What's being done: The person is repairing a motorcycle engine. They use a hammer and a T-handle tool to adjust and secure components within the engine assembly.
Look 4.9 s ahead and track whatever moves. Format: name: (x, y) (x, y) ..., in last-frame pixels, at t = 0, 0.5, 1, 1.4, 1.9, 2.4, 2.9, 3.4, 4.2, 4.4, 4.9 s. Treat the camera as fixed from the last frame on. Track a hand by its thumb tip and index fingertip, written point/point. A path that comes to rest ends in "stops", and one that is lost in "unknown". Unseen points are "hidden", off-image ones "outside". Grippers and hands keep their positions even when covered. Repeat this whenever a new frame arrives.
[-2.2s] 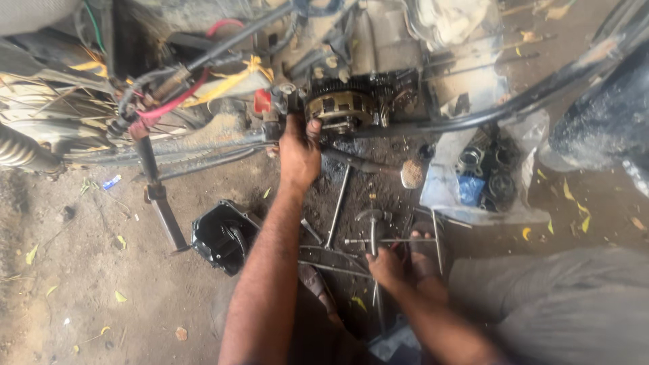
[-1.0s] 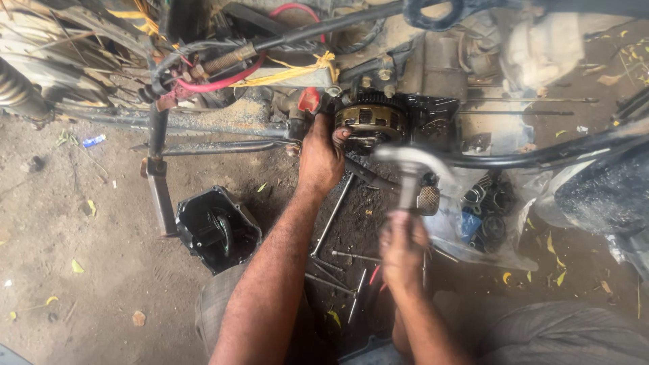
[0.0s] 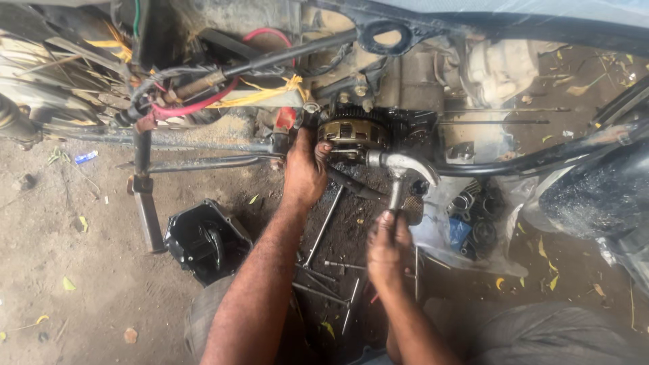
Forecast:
metal claw hammer: (393, 206) (432, 209) (424, 216) (444, 223) (387, 210) (399, 203) (425, 228) (400, 199) (455, 217) (375, 201) (389, 219)
left hand: (328, 136)/(317, 128) (327, 135)/(314, 125) (329, 137)/(314, 127) (328, 135)/(313, 123) (330, 138)/(318, 127) (328, 136)/(315, 129) (328, 137)/(314, 129) (325, 137)/(313, 131) (326, 131)/(316, 128) (327, 129)/(316, 126) (327, 126)/(314, 104)
right hand: (393, 211)/(383, 215) (418, 216)/(405, 218) (407, 223)/(395, 228) (428, 229)/(402, 227) (394, 219)/(374, 227) (398, 219)/(383, 224) (406, 227)/(394, 227) (397, 212)/(383, 222) (427, 219)/(412, 221) (374, 205)/(367, 206) (382, 222)/(371, 230)

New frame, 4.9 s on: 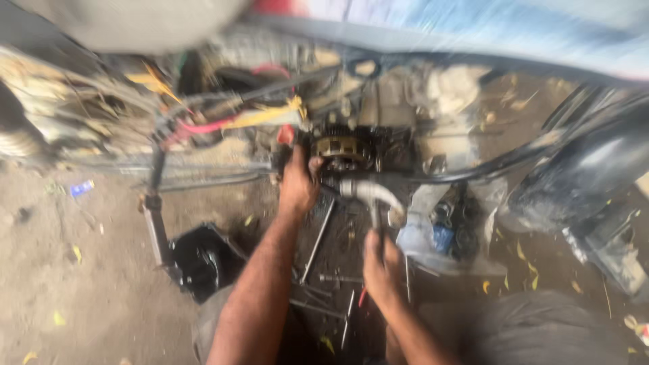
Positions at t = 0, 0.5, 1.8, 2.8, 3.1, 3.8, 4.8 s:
metal claw hammer: (378, 229) (385, 290) (365, 283) (365, 288) (370, 286) stops
left hand: (319, 151)/(307, 134) (319, 159)/(304, 154) (346, 186)/(323, 166) (337, 199)/(309, 178) (332, 182)/(311, 180) (323, 178)/(313, 179) (329, 161)/(310, 161)
right hand: (372, 231)/(363, 240) (385, 293)/(377, 305) (371, 286)/(363, 296) (367, 292)/(361, 302) (373, 290)/(364, 300) (372, 288)/(364, 298) (371, 286)/(367, 296)

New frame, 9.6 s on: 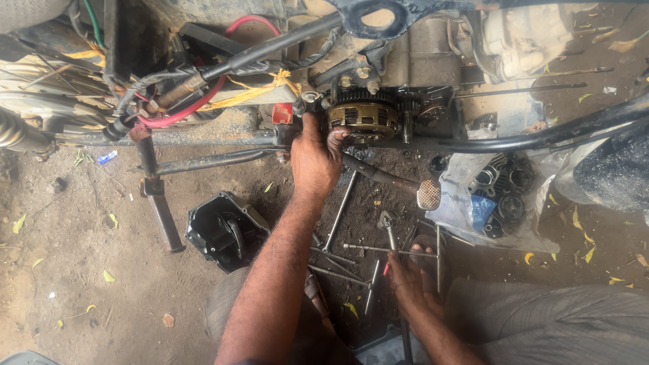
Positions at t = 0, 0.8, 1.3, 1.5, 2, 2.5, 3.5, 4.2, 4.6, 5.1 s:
round brass-coloured clutch assembly: (364, 118) (364, 118) (364, 118) (364, 118) (364, 118) (359, 112) (362, 110) (351, 113) (348, 113) (346, 112)
left hand: (348, 126)/(324, 119) (348, 125)/(323, 119) (346, 126)/(325, 120) (338, 125)/(325, 119) (325, 129)/(320, 112) (353, 133)/(310, 114) (349, 130)/(300, 120) (329, 121)/(332, 122) (334, 117)/(320, 126) (351, 128)/(311, 125)
right hand: (395, 255)/(388, 264) (393, 255)/(388, 266) (393, 255)/(389, 266) (393, 255)/(390, 265) (396, 255)/(391, 264) (412, 255)/(405, 250) (394, 250)/(390, 260) (388, 253)/(383, 263) (390, 255)/(386, 259) (393, 253)/(392, 263)

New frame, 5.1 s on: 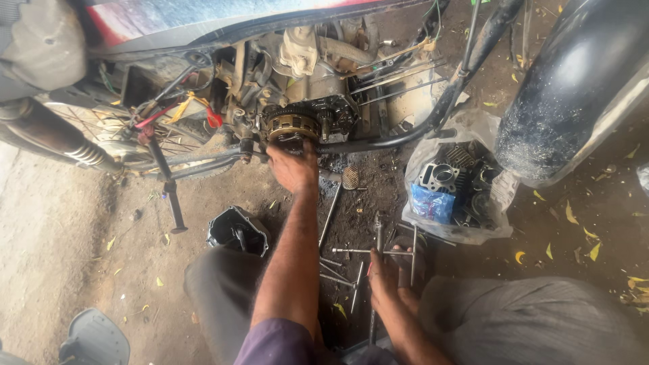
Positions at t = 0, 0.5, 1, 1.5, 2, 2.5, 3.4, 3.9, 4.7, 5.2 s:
metal claw hammer: (378, 253) (387, 248) (400, 252) (400, 258) (390, 255) (391, 255) (393, 261) stops
round brass-coloured clutch assembly: (293, 128) (288, 126) (287, 136) (289, 132) (291, 131) (297, 132) (304, 136) stops
left hand: (308, 141)/(276, 142) (281, 132)/(284, 147) (303, 149)/(274, 154) (307, 146)/(270, 149) (305, 146)/(283, 153) (297, 159)/(295, 152) (291, 154)/(297, 155) stops
right hand: (373, 251)/(374, 261) (383, 245)/(383, 251) (393, 248)/(392, 254) (393, 254)/(392, 258) (385, 250)/(384, 256) (386, 251)/(383, 254) (388, 257)/(385, 264) stops

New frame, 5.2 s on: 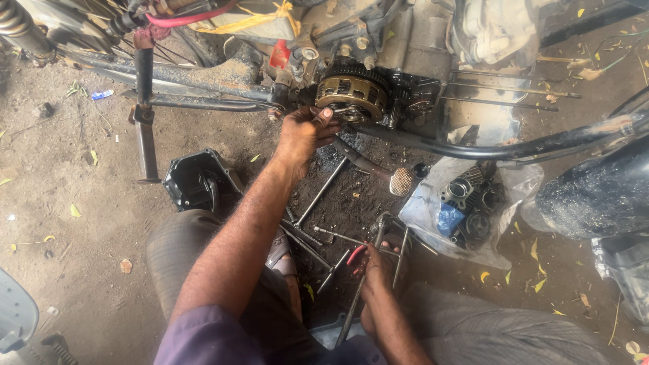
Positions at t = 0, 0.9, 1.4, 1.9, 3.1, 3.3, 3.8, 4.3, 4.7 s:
round brass-coloured clutch assembly: (353, 97) (352, 96) (350, 95) (353, 94) (349, 95) (351, 94) (366, 95) (360, 94) (353, 97)
left hand: (327, 109)/(331, 114) (363, 113)/(337, 112) (342, 106)/(346, 117) (366, 109)/(329, 113) (333, 106)/(328, 112) (329, 108)/(331, 113) (335, 111)/(357, 125) (333, 117)/(354, 116) (311, 208)/(311, 209)

